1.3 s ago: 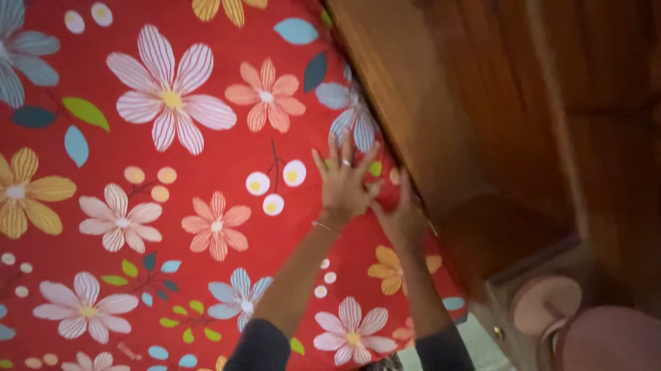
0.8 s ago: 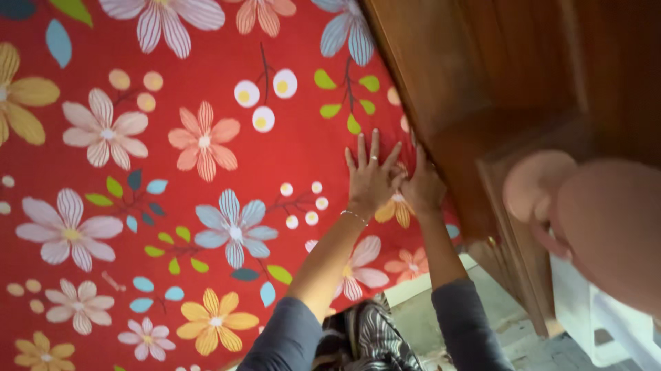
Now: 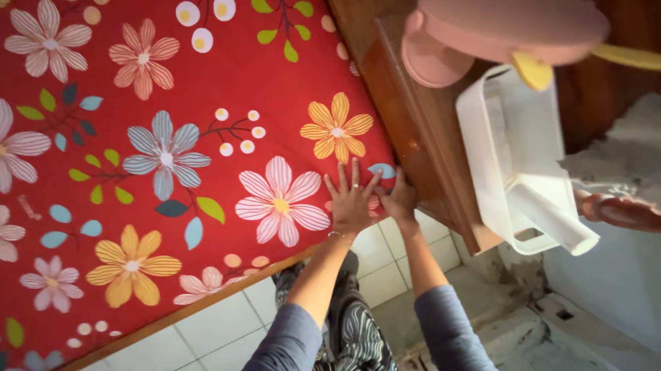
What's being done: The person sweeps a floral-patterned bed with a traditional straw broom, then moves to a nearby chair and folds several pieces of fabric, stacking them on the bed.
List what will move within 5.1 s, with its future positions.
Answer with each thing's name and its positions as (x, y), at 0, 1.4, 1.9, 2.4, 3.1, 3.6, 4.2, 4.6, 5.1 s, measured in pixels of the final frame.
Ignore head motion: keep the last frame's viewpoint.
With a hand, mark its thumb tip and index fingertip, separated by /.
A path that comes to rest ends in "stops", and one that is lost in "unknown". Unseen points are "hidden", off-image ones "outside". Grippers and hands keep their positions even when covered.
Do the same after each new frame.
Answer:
left hand: (381, 219)/(379, 171) (288, 214)/(300, 211) (283, 228)/(314, 237) outside outside outside outside outside outside
right hand: (375, 187)/(399, 164) (368, 169)/(363, 173) (343, 197)/(342, 188) outside outside outside outside outside outside

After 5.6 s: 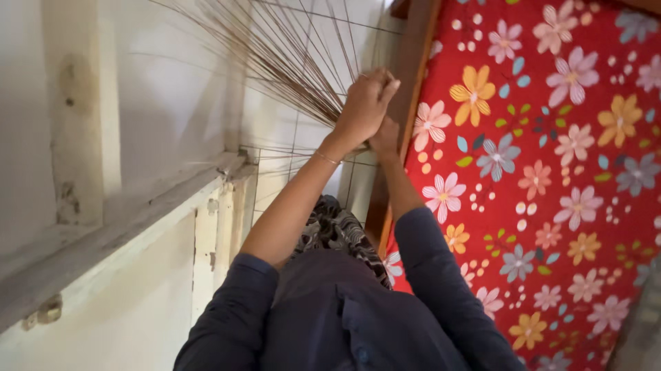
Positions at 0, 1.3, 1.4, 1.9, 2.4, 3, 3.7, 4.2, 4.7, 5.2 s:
straw broom: (315, 98) (444, 163) (448, 166) (477, 123) (541, 84) (519, 185) (415, 95) (414, 219) (462, 147) (365, 294)
left hand: (401, 77)/(393, 82) (396, 202)/(393, 195) (413, 202)/(416, 190) (489, 185)/(483, 184) (575, 145)/(571, 135) (535, 149)/(512, 143) (482, 94)/(472, 99) (480, 112)/(474, 112) (467, 151)/(463, 151) (459, 178)/(454, 177)
right hand: (363, 115)/(368, 111) (534, 150)/(547, 141) (538, 175)/(569, 178) (474, 222)/(456, 189) (529, 160)/(505, 141) (511, 190)/(515, 197) (414, 152)/(418, 156) (394, 194)/(393, 200) (430, 151)/(424, 160) (395, 247)/(389, 237)

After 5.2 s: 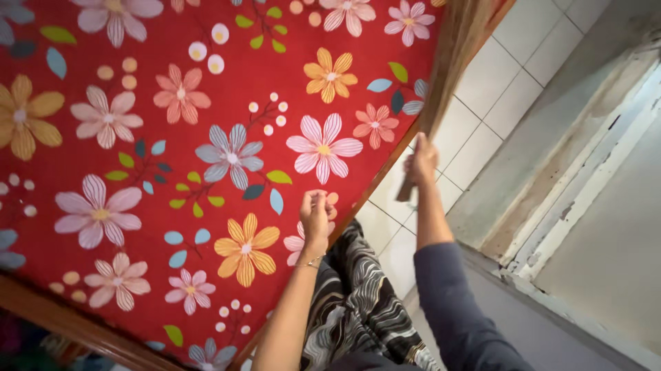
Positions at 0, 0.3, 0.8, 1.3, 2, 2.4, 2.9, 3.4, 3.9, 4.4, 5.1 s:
straw broom: (450, 57) (241, 39) outside outside outside outside outside (209, 79) outside (222, 155) (291, 235)
left hand: (322, 192)/(325, 194) (306, 157)/(307, 157) (352, 78)/(354, 79) (330, 18)/(331, 20) (361, 22)/(364, 23) (360, 20)/(360, 22) (360, 34)/(362, 36) (301, 66)/(302, 68) (261, 108)/(261, 107) (267, 156)/(268, 154) (287, 225)/(287, 223)
right hand: (421, 134)/(416, 147) (309, 129)/(316, 123) (427, 43)/(426, 56) (332, 0)/(339, 1) outside outside (459, 5)/(458, 17) (303, 83)/(297, 74) (272, 9)/(275, 7) (269, 71)/(259, 72) (292, 145)/(288, 152)

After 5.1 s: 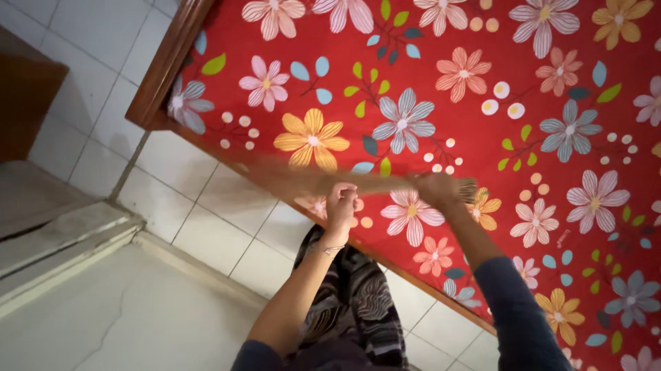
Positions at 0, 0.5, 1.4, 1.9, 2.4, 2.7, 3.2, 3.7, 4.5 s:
straw broom: (325, 183) (316, 149) (335, 236) (549, 213) (392, 234) (572, 271) (394, 238) (544, 216) outside
left hand: (353, 190)/(355, 189) (343, 211)/(344, 211) (399, 281)/(399, 278) (408, 308)/(410, 306) (415, 331)/(416, 328) (415, 332)/(416, 329) (440, 322)/(440, 320) (459, 301)/(459, 302) (509, 228)/(510, 226)
right hand: (421, 184)/(410, 178) (382, 200)/(378, 190) (413, 273)/(406, 263) (486, 260)/(491, 250) (443, 283)/(444, 273) (489, 285)/(492, 279) (453, 287)/(455, 285) (495, 250)/(501, 249) (611, 217)/(613, 219)

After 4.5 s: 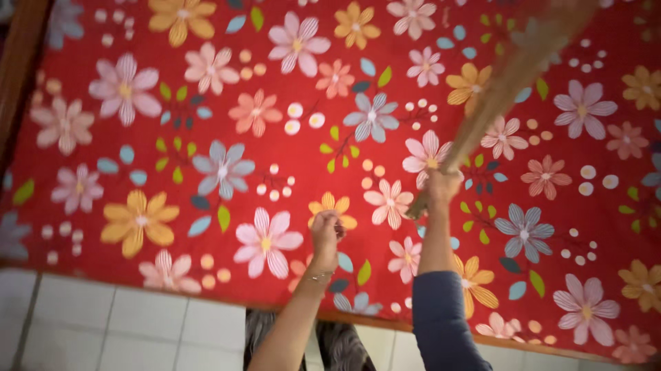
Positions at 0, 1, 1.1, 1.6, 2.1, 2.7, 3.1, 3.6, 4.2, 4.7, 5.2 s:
straw broom: (498, 95) outside outside outside (184, 71) (160, 67) (181, 63) (187, 211) (186, 200) (438, 189) (627, 241)
left hand: (333, 217)/(336, 215) (233, 91)/(236, 95) (230, 94)/(233, 97) (217, 95)/(220, 95) (199, 86)/(204, 86) (192, 114)/(196, 113) (200, 134)/(203, 133) (207, 165)/(210, 166) (223, 227)/(226, 226) (357, 290)/(358, 290) (420, 286)/(422, 294)
right hand: (430, 167)/(437, 168) (318, 72)/(321, 61) (311, 70)/(317, 72) (282, 33)/(278, 27) (257, 33)/(251, 35) (235, 66)/(231, 62) (273, 70)/(269, 66) (274, 196)/(269, 193) (274, 243)/(249, 238) (429, 295)/(451, 288) (498, 306)/(508, 307)

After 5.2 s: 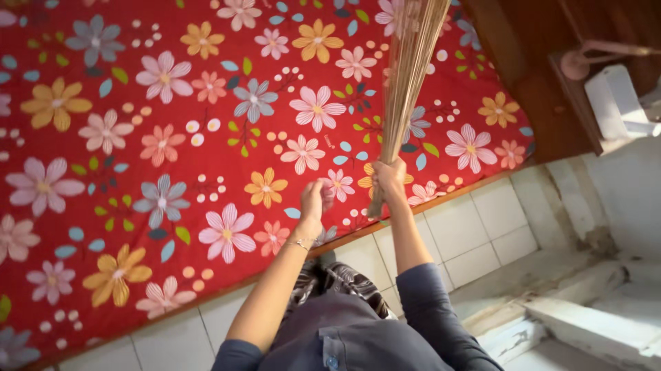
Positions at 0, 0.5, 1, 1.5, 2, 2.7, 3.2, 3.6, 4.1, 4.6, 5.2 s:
straw broom: (406, 77) (384, 69) (450, 70) outside outside outside outside outside (366, 26) (249, 13) (180, 171)
left hand: (320, 178)/(327, 184) (287, 168)/(316, 160) (300, 114)/(313, 119) (275, 84)/(283, 85) (283, 69)/(289, 70) (288, 63)/(292, 65) (316, 42)/(324, 45) (297, 60)/(304, 61) (271, 101)/(280, 103) (246, 114)/(254, 115) (229, 162)/(238, 160)
right hand: (373, 162)/(379, 159) (326, 134)/(333, 138) (376, 116)/(383, 120) (297, 63)/(299, 61) (332, 32)/(334, 35) (346, 23)/(348, 24) (356, 32)/(359, 32) (363, 38)/(366, 40) (321, 67)/(323, 70) (289, 72)/(288, 69) (261, 131)/(253, 129)

